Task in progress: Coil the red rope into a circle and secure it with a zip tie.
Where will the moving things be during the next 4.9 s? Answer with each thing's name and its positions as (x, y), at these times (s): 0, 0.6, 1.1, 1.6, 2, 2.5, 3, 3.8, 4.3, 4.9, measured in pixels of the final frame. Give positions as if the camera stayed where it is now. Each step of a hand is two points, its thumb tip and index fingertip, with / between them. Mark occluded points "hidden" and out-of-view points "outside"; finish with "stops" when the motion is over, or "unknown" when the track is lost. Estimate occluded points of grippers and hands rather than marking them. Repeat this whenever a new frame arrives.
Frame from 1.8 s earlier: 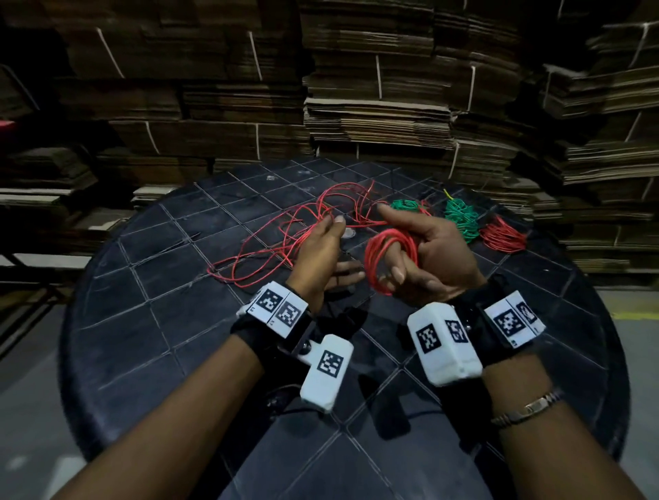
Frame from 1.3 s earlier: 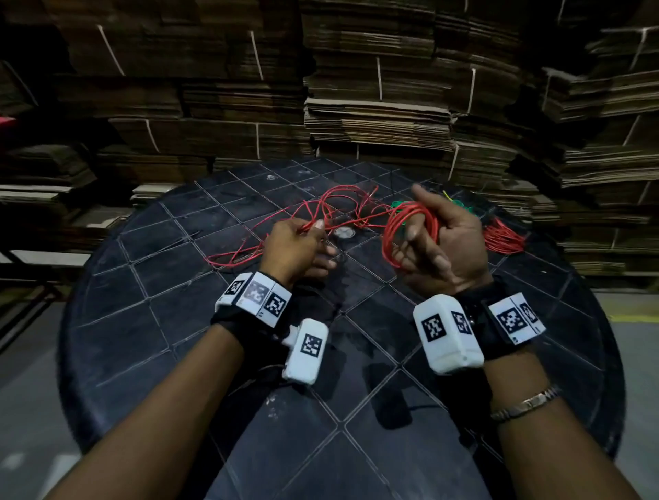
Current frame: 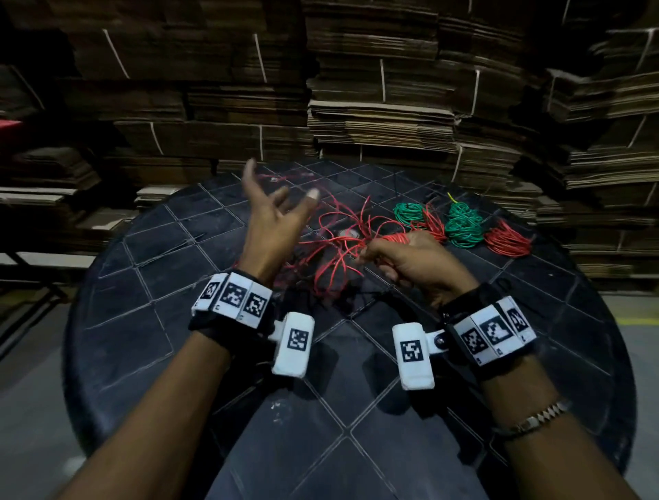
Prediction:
long red rope: (381, 240) (382, 241) (393, 243) (387, 240) (395, 230) (409, 235) (385, 226) (405, 226) (382, 234) (414, 206)
left hand: (320, 192)/(266, 162) (303, 197)/(303, 198) (279, 189)/(278, 189) (358, 255)/(357, 233) (303, 227)/(304, 223) (282, 216)/(281, 175) (352, 209)/(352, 224) (283, 192)/(271, 191) (323, 206)/(317, 205) (350, 232)/(355, 247)
right hand: (364, 250)/(365, 265) (360, 252)/(361, 267) (365, 250)/(376, 269) (365, 253)/(370, 268) (384, 232)/(381, 258) (417, 205)/(401, 214) (370, 226)/(362, 246) (418, 192)/(402, 206) (389, 205)/(379, 238) (456, 173)/(422, 190)

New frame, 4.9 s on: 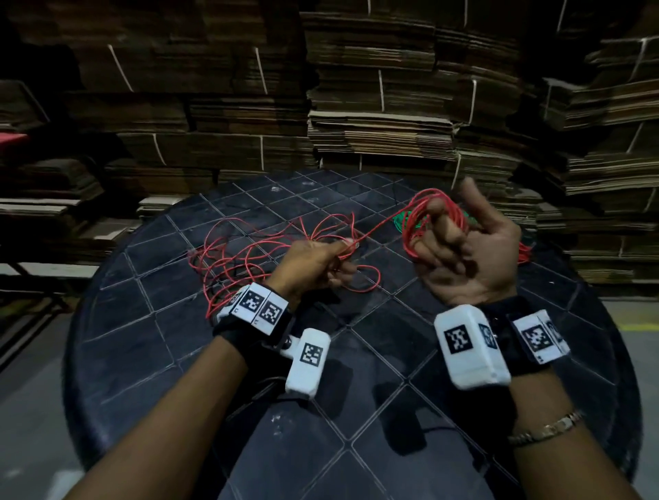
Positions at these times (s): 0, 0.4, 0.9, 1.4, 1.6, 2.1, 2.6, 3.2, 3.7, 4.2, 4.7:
long red rope: (412, 216) (434, 225) (374, 266) (382, 241) (439, 207) (403, 252) (361, 270) (419, 224) (417, 230) (427, 238) (428, 238)
left hand: (349, 242)/(354, 256) (385, 258)/(379, 266) (344, 226)/(329, 234) (339, 235)/(341, 244) (342, 259)/(338, 248) (346, 215)/(347, 248) (348, 223)/(346, 244) (349, 228)/(341, 214) (346, 244)/(334, 217) (323, 230)/(328, 247) (352, 245)/(353, 267)
right hand: (453, 183)/(419, 202) (494, 177)/(440, 191) (363, 224)/(335, 279) (414, 195)/(388, 252) (478, 178)/(453, 168) (384, 222)/(373, 232) (364, 220)/(356, 307) (468, 189)/(444, 194) (429, 201)/(414, 196) (448, 209)/(426, 200) (426, 211)/(417, 210)

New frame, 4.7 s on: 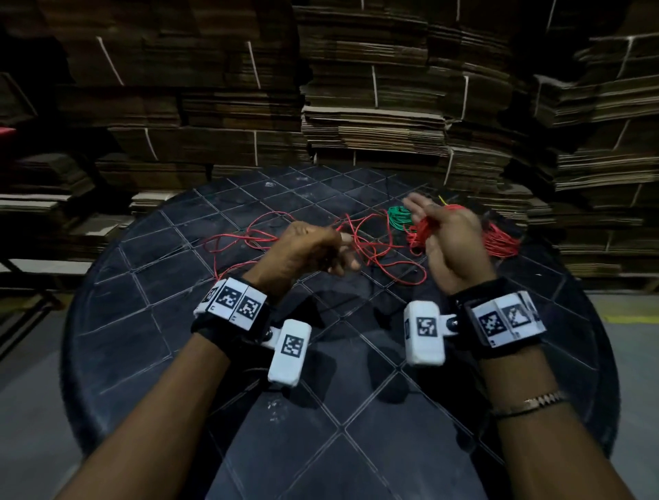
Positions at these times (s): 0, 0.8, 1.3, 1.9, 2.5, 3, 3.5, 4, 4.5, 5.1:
long red rope: (419, 231) (382, 233) (412, 224) (354, 258) (409, 217) (413, 222) (379, 239) (349, 255) (378, 249) (388, 236)
left hand: (345, 238)/(346, 259) (339, 222)/(345, 242) (358, 251)/(330, 259) (334, 213)/(311, 237) (311, 225)/(308, 218) (343, 230)/(326, 203) (327, 209)/(286, 173) (328, 206)/(300, 165) (299, 209)/(281, 191) (333, 221)/(316, 198)
right hand: (418, 205)/(409, 205) (405, 197)/(401, 231) (415, 197)/(400, 194) (319, 271)/(329, 290) (439, 181)/(424, 198) (419, 197)/(410, 195) (338, 238)/(344, 260) (317, 274)/(334, 286) (389, 212)/(400, 261) (409, 205)/(398, 228)

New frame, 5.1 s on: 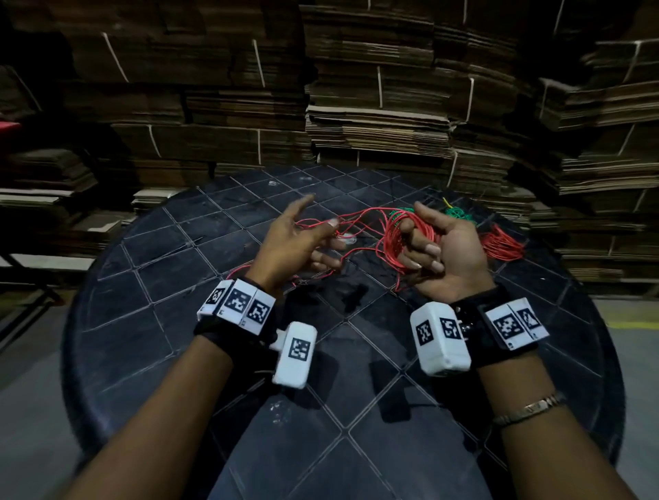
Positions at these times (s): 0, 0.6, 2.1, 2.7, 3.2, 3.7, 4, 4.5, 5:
long red rope: (393, 237) (389, 252) (447, 195) (410, 220) (368, 258) (395, 229) (431, 210) (387, 257) (363, 255)
left hand: (339, 222)/(321, 198) (337, 225)/(339, 230) (355, 254)/(356, 252) (341, 231)/(282, 174) (321, 205)/(314, 195) (328, 241)/(332, 234) (347, 254)/(351, 240) (350, 248)/(340, 198) (302, 214)/(303, 186)
right hand: (416, 206)/(405, 229) (399, 220)/(411, 276) (490, 172)/(456, 154) (367, 223)/(363, 225) (337, 261)/(343, 294) (424, 187)/(403, 240) (480, 180)/(437, 170) (367, 227)/(343, 236) (332, 282)/(335, 277)

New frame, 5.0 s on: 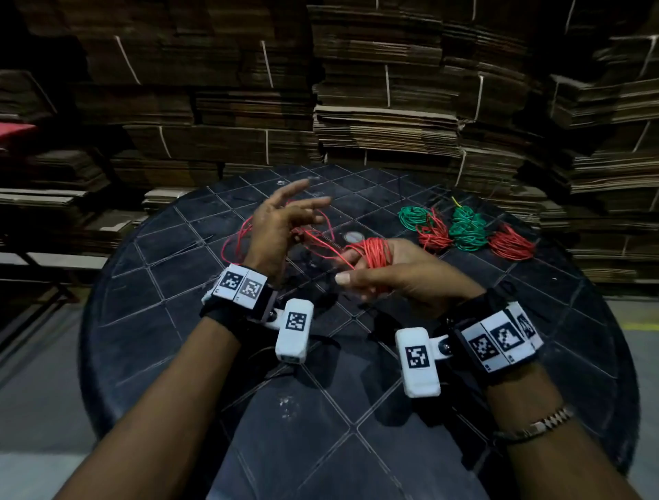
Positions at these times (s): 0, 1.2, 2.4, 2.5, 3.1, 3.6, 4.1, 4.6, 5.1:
long red rope: (372, 254) (430, 220) (368, 273) (364, 275) (384, 236) (415, 240) (409, 246) (369, 268) (414, 217)
left hand: (311, 213)/(311, 185) (357, 242)/(357, 217) (341, 219)/(332, 194) (339, 221)/(329, 194) (304, 206)/(283, 189) (292, 200)/(302, 209) (302, 190)/(302, 183) (334, 220)/(346, 225) (356, 230)/(356, 246)
right hand: (341, 280)/(344, 275) (437, 199)/(427, 193) (353, 274)/(334, 266) (349, 278)/(328, 269) (422, 230)/(415, 235) (433, 217)/(439, 219) (417, 217)/(409, 222) (370, 226)/(378, 280) (456, 182)/(432, 203)

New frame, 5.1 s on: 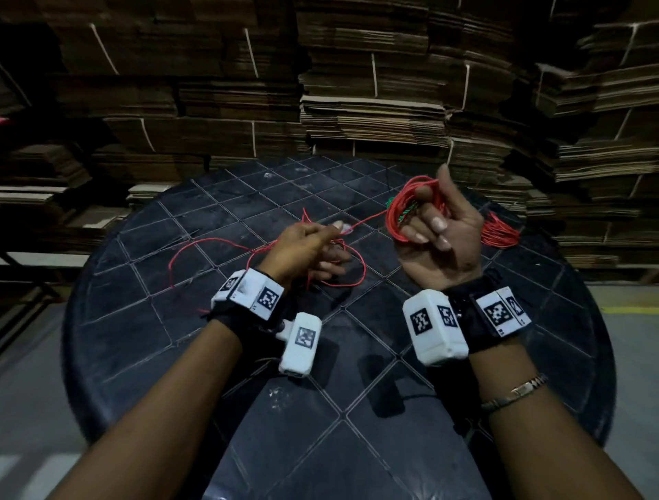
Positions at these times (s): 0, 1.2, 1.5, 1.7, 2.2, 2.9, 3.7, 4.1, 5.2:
long red rope: (399, 206) (377, 240) (393, 221) (406, 216) (390, 225) (378, 240) (379, 237) (383, 235) (388, 227)
left hand: (343, 221)/(343, 236) (341, 222)/(326, 231) (335, 211)/(324, 216) (340, 212)/(330, 190) (364, 218)/(351, 253) (254, 206)/(252, 203) (354, 243)/(354, 250) (301, 208)/(305, 217) (334, 197)/(321, 218)
right hand: (440, 170)/(416, 192) (349, 252)/(360, 268) (360, 227)/(380, 247) (380, 216)/(401, 244) (366, 233)/(363, 245) (375, 255)/(376, 268) (347, 248)/(360, 261) (375, 246)/(380, 258) (367, 242)/(374, 255)

